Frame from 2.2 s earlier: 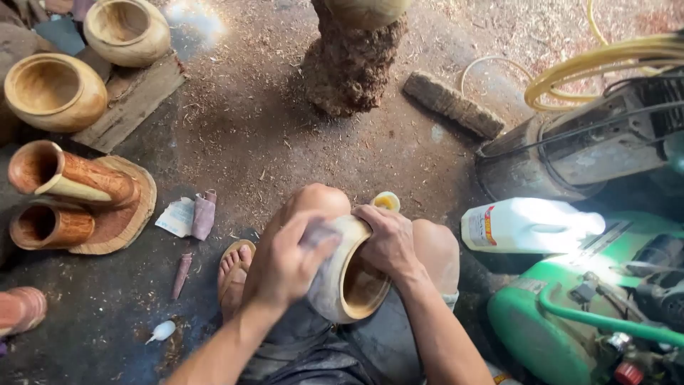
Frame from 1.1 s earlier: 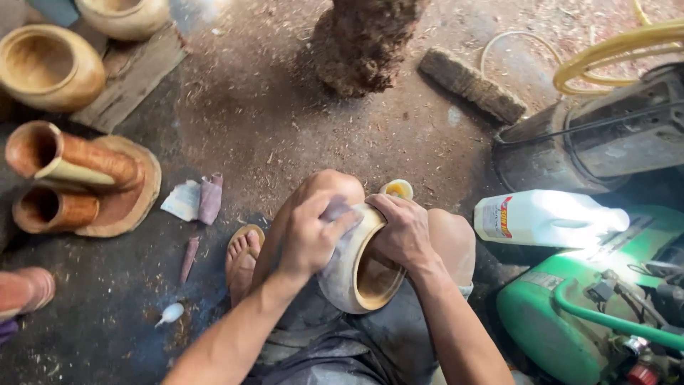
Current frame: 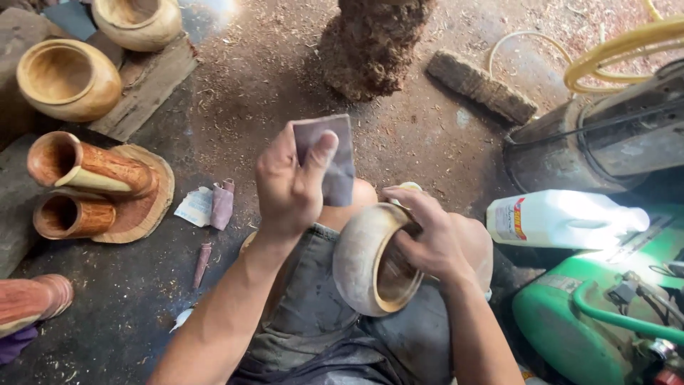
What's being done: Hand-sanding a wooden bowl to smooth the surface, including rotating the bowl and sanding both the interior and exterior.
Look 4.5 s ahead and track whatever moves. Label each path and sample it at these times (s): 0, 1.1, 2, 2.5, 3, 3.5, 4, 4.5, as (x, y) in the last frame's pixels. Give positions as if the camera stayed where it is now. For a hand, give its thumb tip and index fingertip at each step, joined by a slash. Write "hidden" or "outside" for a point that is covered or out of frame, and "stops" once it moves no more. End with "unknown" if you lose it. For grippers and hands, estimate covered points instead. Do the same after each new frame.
folded purple sandpaper sheet: (324, 160) (328, 257) (337, 274) (344, 241) (343, 255) (342, 250) (346, 259) (341, 263)
left hand: (326, 139)/(325, 151) (335, 241)/(321, 254) (352, 257)/(341, 265) (364, 226)/(357, 210) (357, 242)/(353, 217) (358, 235)/(345, 233) (358, 235)/(350, 232) (362, 248)/(346, 255)
right hand: (392, 232)/(386, 196) (390, 251)/(365, 197) (357, 220)/(368, 206) (353, 223)/(365, 206) (356, 232)/(369, 204) (371, 225)/(368, 206) (362, 220)/(373, 207) (364, 220)/(373, 206)

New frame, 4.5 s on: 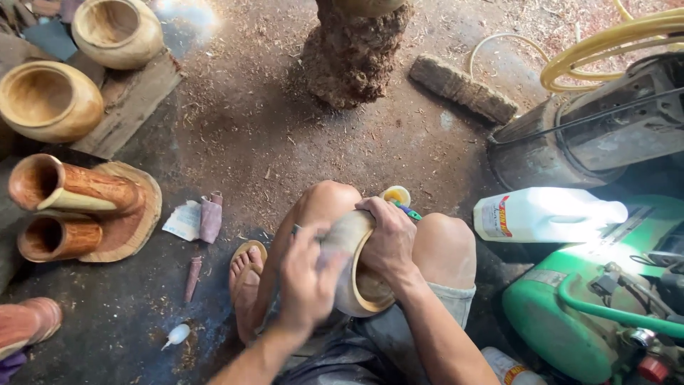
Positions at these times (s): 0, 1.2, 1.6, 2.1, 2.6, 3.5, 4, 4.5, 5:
folded purple sandpaper sheet: (329, 267) (335, 246) (335, 285) (334, 257) (330, 293) (339, 241) (335, 273) (326, 276) (295, 254)
left hand: (348, 251)/(333, 259) (345, 233)/(339, 219) (341, 268)/(329, 279) (347, 245)/(339, 225) (339, 272)/(330, 279) (355, 231)/(350, 216) (354, 261)/(339, 256) (344, 263)/(327, 273) (297, 238)/(287, 246)
right hand: (351, 223)/(359, 209) (354, 229)/(359, 212) (359, 224)/(359, 211) (340, 237)/(353, 218) (342, 232)/(352, 216) (354, 227)/(355, 213) (350, 230)/(356, 215) (349, 229)/(356, 216) (360, 242)/(368, 217)

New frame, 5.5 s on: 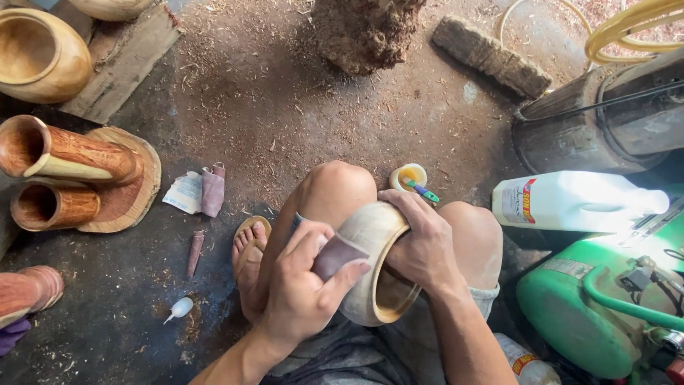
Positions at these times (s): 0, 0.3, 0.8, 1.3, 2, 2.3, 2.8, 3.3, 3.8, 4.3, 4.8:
pale round wooden bowl: (376, 263) (374, 264) (384, 252) (378, 246) (378, 248) (382, 244) (383, 245) (385, 247) (391, 233) (385, 243) (384, 246)
folded purple sandpaper sheet: (339, 260) (331, 288) (361, 245) (362, 206) (364, 206) (353, 270) (345, 257) (358, 207) (360, 205) (350, 219) (363, 270)
left hand: (362, 261)/(337, 246) (349, 282)/(334, 276) (390, 239)/(366, 230) (392, 210)/(379, 188) (391, 202)/(378, 189) (373, 263)/(342, 269) (372, 244)/(361, 210) (387, 218)/(377, 186) (394, 200)/(380, 172) (379, 217)/(361, 196) (382, 262)/(359, 256)
right hand: (384, 227)/(380, 198) (389, 228)/(381, 202) (376, 220)/(389, 182) (383, 211)/(382, 188) (385, 212)/(378, 193) (389, 202)/(383, 186) (381, 212)/(384, 185) (382, 210)/(386, 185) (391, 195)/(400, 188) (384, 207)/(389, 182) (391, 211)/(386, 188)

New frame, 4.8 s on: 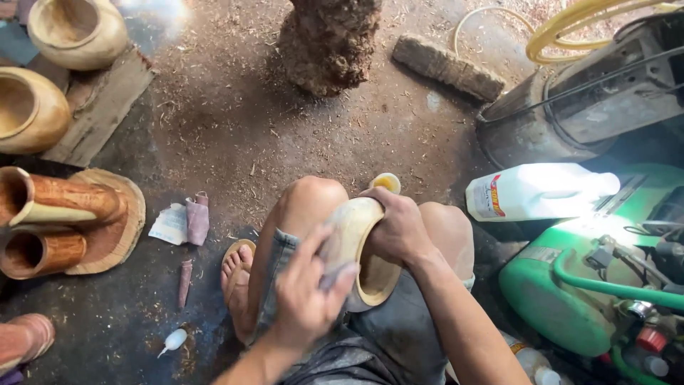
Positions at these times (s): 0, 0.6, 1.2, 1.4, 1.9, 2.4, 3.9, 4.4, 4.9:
pale round wooden bowl: (360, 255) (359, 258) (359, 249) (362, 254) (381, 243) (374, 244) (381, 251) (383, 252) (377, 248)
folded purple sandpaper sheet: (336, 278) (343, 313) (347, 294) (340, 229) (365, 248) (372, 286) (371, 216) (375, 217) (372, 295)
left hand: (351, 268)/(332, 266) (356, 321)/(327, 316) (360, 296)/(334, 299) (354, 208)/(332, 220) (383, 239)/(365, 216) (387, 291)/(353, 295) (387, 189)/(372, 206) (394, 195)/(382, 208) (382, 290)/(354, 302)
right hand: (363, 221)/(357, 200) (401, 225)/(403, 210) (409, 241)/(386, 245) (405, 240)/(382, 240) (427, 215)/(410, 214) (425, 221)/(408, 223) (379, 277)/(422, 217) (405, 247)/(422, 216) (419, 223)/(404, 211)

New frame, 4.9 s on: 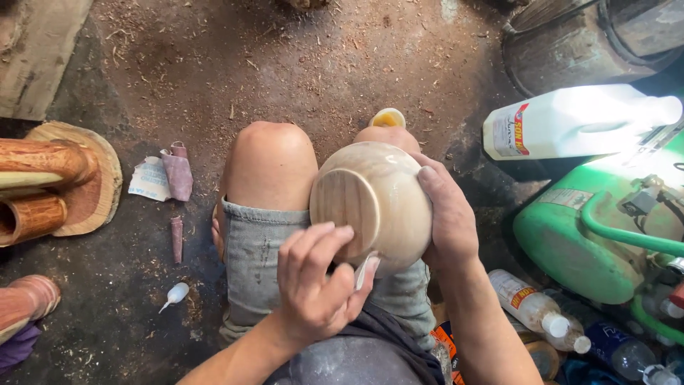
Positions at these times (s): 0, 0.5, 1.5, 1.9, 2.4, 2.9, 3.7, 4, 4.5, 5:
pale round wooden bowl: (372, 207) (361, 230) (338, 199) (343, 185) (344, 187) (349, 187) (350, 192) (344, 206) (349, 232) (345, 211)
folded purple sandpaper sheet: (363, 269) (316, 225) (273, 170) (293, 137) (302, 118) (293, 162) (303, 152) (300, 264) (282, 265) (314, 265)
left hand: (375, 263)/(341, 278) (326, 197)/(319, 181) (288, 148)/(283, 145) (313, 126)/(298, 139) (328, 114)/(302, 133) (314, 150)/(300, 142) (320, 148)/(316, 140) (306, 254)/(288, 258) (298, 255)/(280, 222) (329, 262)/(301, 269)
right hand: (425, 173)/(408, 156) (405, 234)/(404, 196) (311, 257)/(329, 240) (331, 253)/(345, 228) (325, 248)/(338, 231) (338, 247)/(360, 233) (339, 252)/(348, 243) (326, 260)/(313, 211) (313, 288)/(308, 237) (352, 273)/(340, 249)

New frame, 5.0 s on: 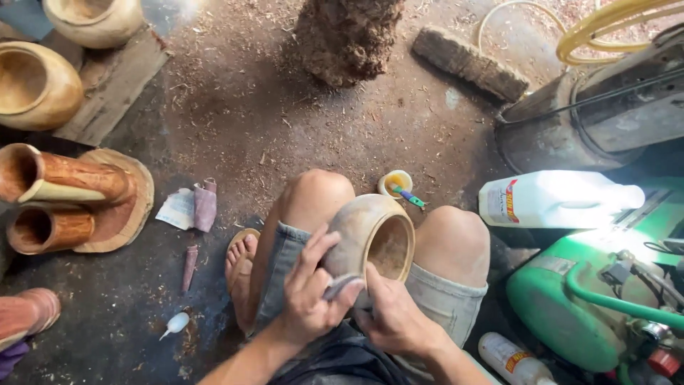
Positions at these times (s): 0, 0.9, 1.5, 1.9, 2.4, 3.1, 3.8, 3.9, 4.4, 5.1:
folded purple sandpaper sheet: (343, 287) (344, 269) (336, 256) (324, 287) (335, 258) (347, 225) (347, 216) (356, 204) (347, 200) (333, 251)
left hand: (357, 285)/(330, 290) (353, 265)/(332, 276) (351, 247)/(341, 237) (333, 282)/(321, 290) (346, 246)/(349, 229) (363, 221)/(359, 204) (372, 208)/(362, 202) (377, 205)/(356, 209) (366, 205)/(366, 194) (347, 246)/(337, 247)
right hand: (364, 307)/(356, 283) (353, 293)/(341, 253) (369, 252)/(358, 231) (359, 270)/(353, 249) (368, 283)/(356, 260) (368, 274)/(357, 254) (360, 286)/(349, 295) (360, 286)/(354, 300) (362, 277)/(364, 299) (359, 280)/(362, 298)

